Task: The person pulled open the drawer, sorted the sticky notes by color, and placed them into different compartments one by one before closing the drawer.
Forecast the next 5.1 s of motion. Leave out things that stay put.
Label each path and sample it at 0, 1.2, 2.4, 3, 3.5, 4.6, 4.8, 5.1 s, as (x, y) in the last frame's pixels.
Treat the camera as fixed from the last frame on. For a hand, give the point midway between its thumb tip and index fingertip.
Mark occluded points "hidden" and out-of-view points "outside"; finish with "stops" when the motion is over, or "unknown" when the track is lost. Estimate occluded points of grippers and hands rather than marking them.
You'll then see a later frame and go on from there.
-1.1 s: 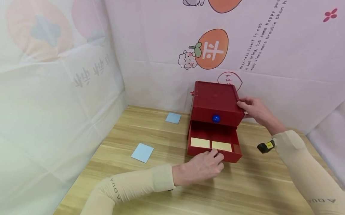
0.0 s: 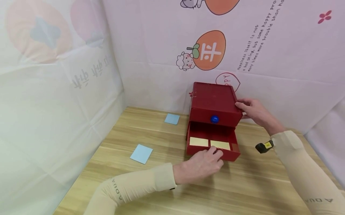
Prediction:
red drawer with blue knob: (213, 144) (213, 142) (212, 138) (212, 134) (212, 132) (212, 129) stops
left hand: (217, 163) (218, 158) (216, 151) (216, 146) (216, 143) (215, 137) stops

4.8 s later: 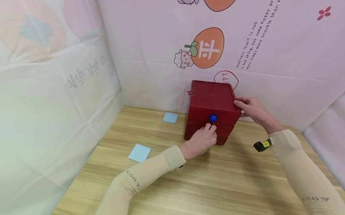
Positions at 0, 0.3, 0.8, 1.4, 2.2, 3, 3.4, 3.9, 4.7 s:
left hand: (214, 135) (214, 135) (214, 135) (217, 145) (211, 148) stops

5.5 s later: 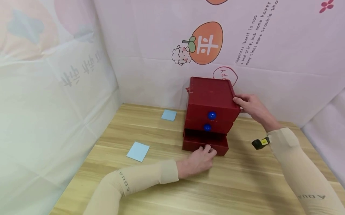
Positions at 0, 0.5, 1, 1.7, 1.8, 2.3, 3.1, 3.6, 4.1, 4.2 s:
red drawer with blue knob: (205, 144) (206, 149) stops
left hand: (212, 157) (213, 170) (214, 173) (217, 166) (216, 163) (204, 145) (183, 115) (176, 104) (174, 106) (174, 106)

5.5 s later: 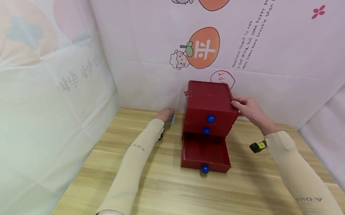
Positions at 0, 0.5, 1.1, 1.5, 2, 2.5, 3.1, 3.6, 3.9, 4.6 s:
light blue sticky note: (170, 120) (169, 119) (170, 121) (172, 118) (172, 115) (174, 114) (176, 120) (182, 129) (190, 135) (200, 146)
left hand: (175, 116) (173, 114) (171, 114) (175, 112) (175, 110) (176, 110) (178, 117) (183, 127) (191, 133) (202, 146)

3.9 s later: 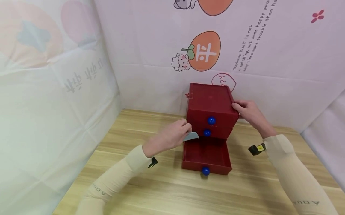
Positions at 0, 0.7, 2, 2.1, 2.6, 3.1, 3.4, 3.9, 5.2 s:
light blue sticky note: (191, 136) (200, 147) (198, 159) (198, 159) (195, 156) stops
left hand: (192, 134) (202, 147) (202, 158) (202, 158) (201, 153) (190, 146) (177, 144) (158, 144) (146, 153)

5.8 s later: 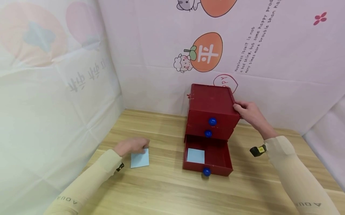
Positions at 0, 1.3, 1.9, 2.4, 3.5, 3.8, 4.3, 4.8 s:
light blue sticky note: (140, 158) (160, 141) (180, 138) (199, 144) (216, 158) (216, 159) (215, 159) (217, 162)
left hand: (148, 151) (165, 134) (184, 133) (204, 139) (224, 155) (226, 157) (225, 155) (225, 162)

